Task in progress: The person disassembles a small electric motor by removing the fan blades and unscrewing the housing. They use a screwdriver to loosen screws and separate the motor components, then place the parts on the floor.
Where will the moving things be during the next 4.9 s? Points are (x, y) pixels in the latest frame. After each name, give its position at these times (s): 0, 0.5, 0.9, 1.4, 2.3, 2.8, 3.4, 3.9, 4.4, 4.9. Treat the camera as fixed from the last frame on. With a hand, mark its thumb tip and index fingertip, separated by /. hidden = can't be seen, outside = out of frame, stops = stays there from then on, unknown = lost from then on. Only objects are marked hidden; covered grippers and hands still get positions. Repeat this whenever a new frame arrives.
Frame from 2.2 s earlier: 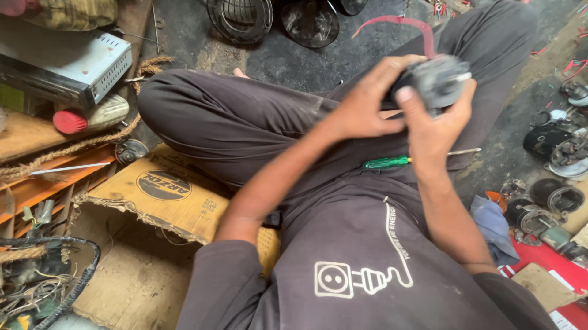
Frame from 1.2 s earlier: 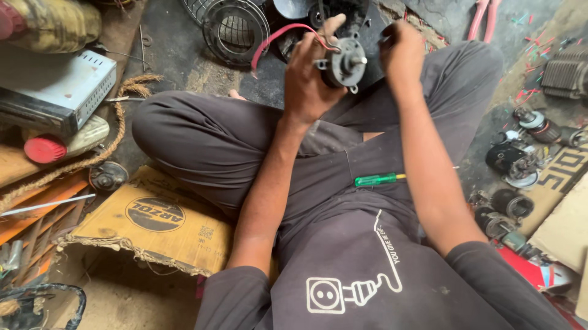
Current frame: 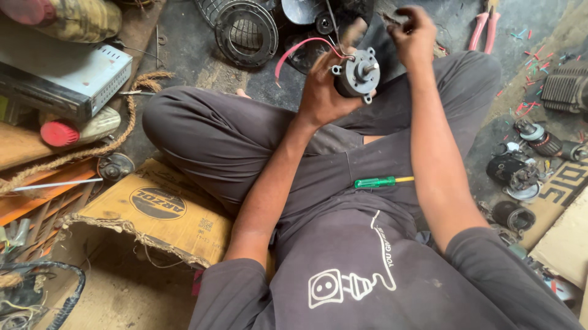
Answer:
small electric motor with red and black wires: (356, 74) (372, 96) (367, 108) (366, 109) (366, 116) (368, 122) (366, 121) (366, 122) (361, 119) (358, 115)
green-handled screwdriver with yellow shaft: (395, 181) (404, 181) (401, 181) (402, 197) (441, 127) (438, 128) (437, 136) (433, 134) (427, 125) (415, 117)
left hand: (371, 94)/(359, 43) (372, 123)/(385, 83) (368, 134)/(379, 94) (370, 131)/(377, 91) (369, 139)/(378, 112) (369, 142)/(378, 116) (372, 139)/(379, 114) (367, 140)/(378, 116) (363, 137)/(374, 111) (360, 134)/(371, 107)
right hand: (388, 22)/(395, 10) (371, 196)/(368, 180) (376, 191)/(371, 180) (386, 209)/(377, 191) (458, 128)/(494, 128) (449, 132)/(483, 125) (455, 148)/(469, 143) (453, 154)/(453, 139) (445, 140)/(436, 122) (420, 127)/(422, 116)

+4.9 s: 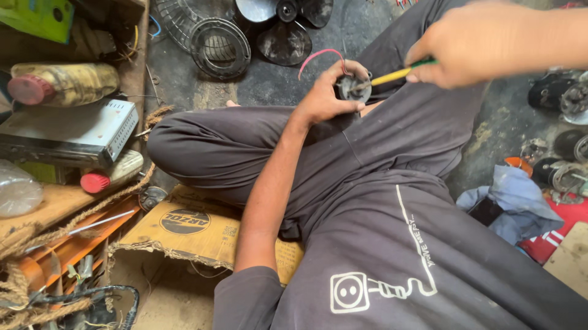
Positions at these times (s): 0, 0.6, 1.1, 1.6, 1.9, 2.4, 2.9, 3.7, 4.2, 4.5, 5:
small electric motor with red and black wires: (353, 88) (355, 89) (361, 94) (367, 93) (370, 90) (369, 87) (369, 88) (371, 88) (378, 84) (379, 85) (383, 90)
green-handled screwdriver with yellow shaft: (409, 71) (404, 68) (425, 73) (430, 74) (438, 63) (441, 63) (437, 64) (449, 72) (518, 19) (418, 91) (415, 86)
left hand: (361, 107)/(363, 76) (365, 108)/(366, 77) (374, 109)/(372, 82) (382, 106)/(376, 81) (387, 105)/(379, 74) (388, 104)/(380, 70) (387, 105)/(375, 77) (388, 104)/(377, 74) (395, 103)/(385, 55) (391, 103)/(383, 53) (388, 103)/(392, 56)
right hand: (416, 79)/(418, 67) (445, 67)/(408, 55) (430, 82)/(414, 64) (439, 78)/(429, 61) (448, 74)/(451, 53) (455, 70)/(439, 45) (477, 71)/(451, 54) (457, 80)/(449, 60) (464, 54)/(462, 31) (395, 90)/(397, 75) (395, 87)/(398, 83)

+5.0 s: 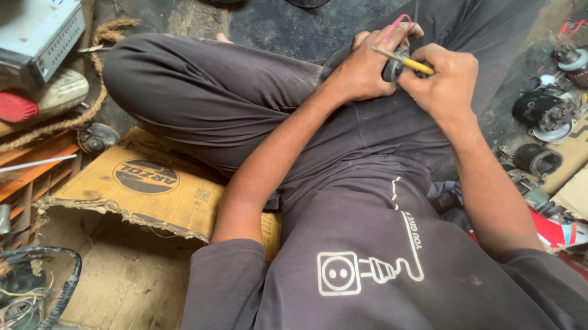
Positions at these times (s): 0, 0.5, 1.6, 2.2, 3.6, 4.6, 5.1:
small electric motor with red and black wires: (394, 66) (397, 63) (390, 61) (388, 60) (381, 57) (389, 68) (390, 64)
green-handled screwdriver with yellow shaft: (430, 71) (447, 81) (496, 64) (459, 65) (459, 97) (463, 95) (477, 83)
long thin motor screw: hidden hidden (440, 70) (428, 73) hidden hidden hidden
left hand: (395, 81)/(417, 29) (403, 82)/(419, 31) (400, 84)/(411, 35) (394, 85)/(408, 33) (392, 70)/(400, 35) (397, 85)/(408, 56) (401, 80)/(408, 49)
right hand: (409, 66)/(414, 62) (430, 65)/(434, 65) (471, 69)/(466, 75) (446, 78)/(449, 78) (472, 115)/(472, 96) (471, 109)/(497, 95) (488, 94)/(513, 71)

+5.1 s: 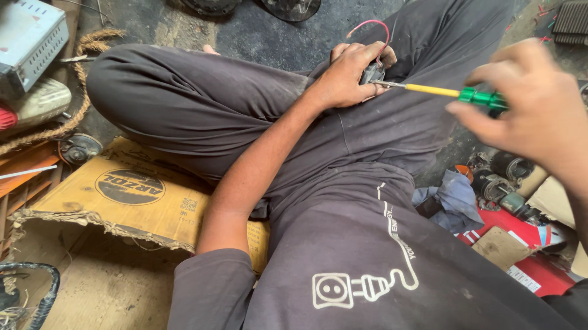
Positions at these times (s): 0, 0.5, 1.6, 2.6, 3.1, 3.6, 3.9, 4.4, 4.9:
small electric motor with red and black wires: (372, 75) (370, 72) (369, 70) (368, 71) (357, 55) (349, 50) (348, 54) (356, 69) (357, 71)
green-handled screwdriver with yellow shaft: (452, 93) (458, 80) (464, 68) (431, 119) (465, 84) (506, 42) (535, 14) (489, 73) (439, 38)
left hand: (384, 91)/(388, 62) (381, 88)/(385, 59) (381, 86)/(386, 52) (373, 92)/(385, 44) (368, 71)/(368, 25) (367, 68)/outside (364, 71)/outside (368, 90)/(369, 43) (370, 92)/(368, 56)
right hand: (463, 104)/(484, 82) (493, 80)/(520, 68) (490, 68)/(502, 62) (376, 80)/(379, 69) unknown

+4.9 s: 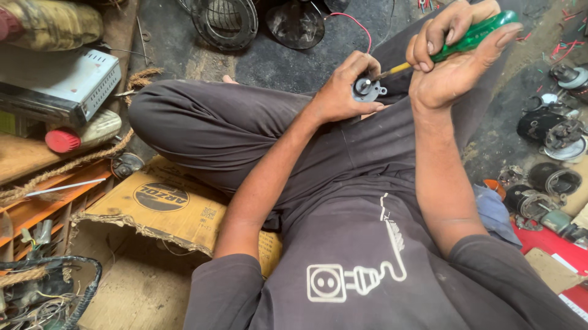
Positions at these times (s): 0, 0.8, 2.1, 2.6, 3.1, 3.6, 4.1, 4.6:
green-handled screwdriver with yellow shaft: (434, 55) (418, 48) (408, 50) (415, 33) (410, 26) (408, 32) stops
left hand: (380, 108)/(375, 75) (380, 104)/(377, 75) (368, 101)/(365, 74) (369, 98)/(366, 69) stops
right hand: (522, 37)/(455, 41) (492, 11)/(445, 22) outside/(418, 30) outside/(431, 16) outside outside outside outside

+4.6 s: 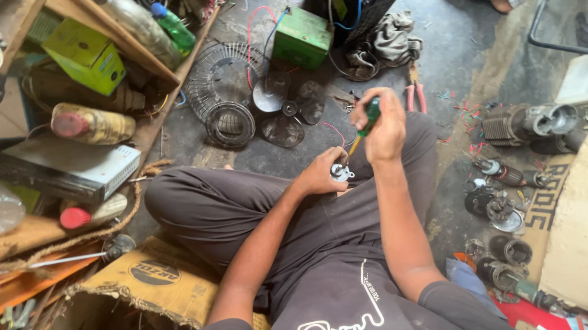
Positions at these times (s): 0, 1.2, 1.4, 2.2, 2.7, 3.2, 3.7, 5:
green-handled screwdriver with yellow shaft: (360, 134) (358, 135) (358, 135) (359, 136) (358, 133) (361, 134) (361, 134) (356, 163)
left hand: (345, 183)/(343, 162) (343, 181)/(341, 161) (345, 181)/(341, 161) (349, 170)/(341, 160) (345, 168)/(345, 157) (346, 169)/(344, 159) (344, 167)/(342, 158) (345, 162)/(335, 159)
right hand: (388, 92)/(368, 100) (382, 99)/(363, 108) (382, 93)/(357, 114) (390, 91)/(365, 108) (385, 89)/(360, 107) (396, 92)/(368, 101) (389, 104)/(374, 101) (349, 165)/(348, 155)

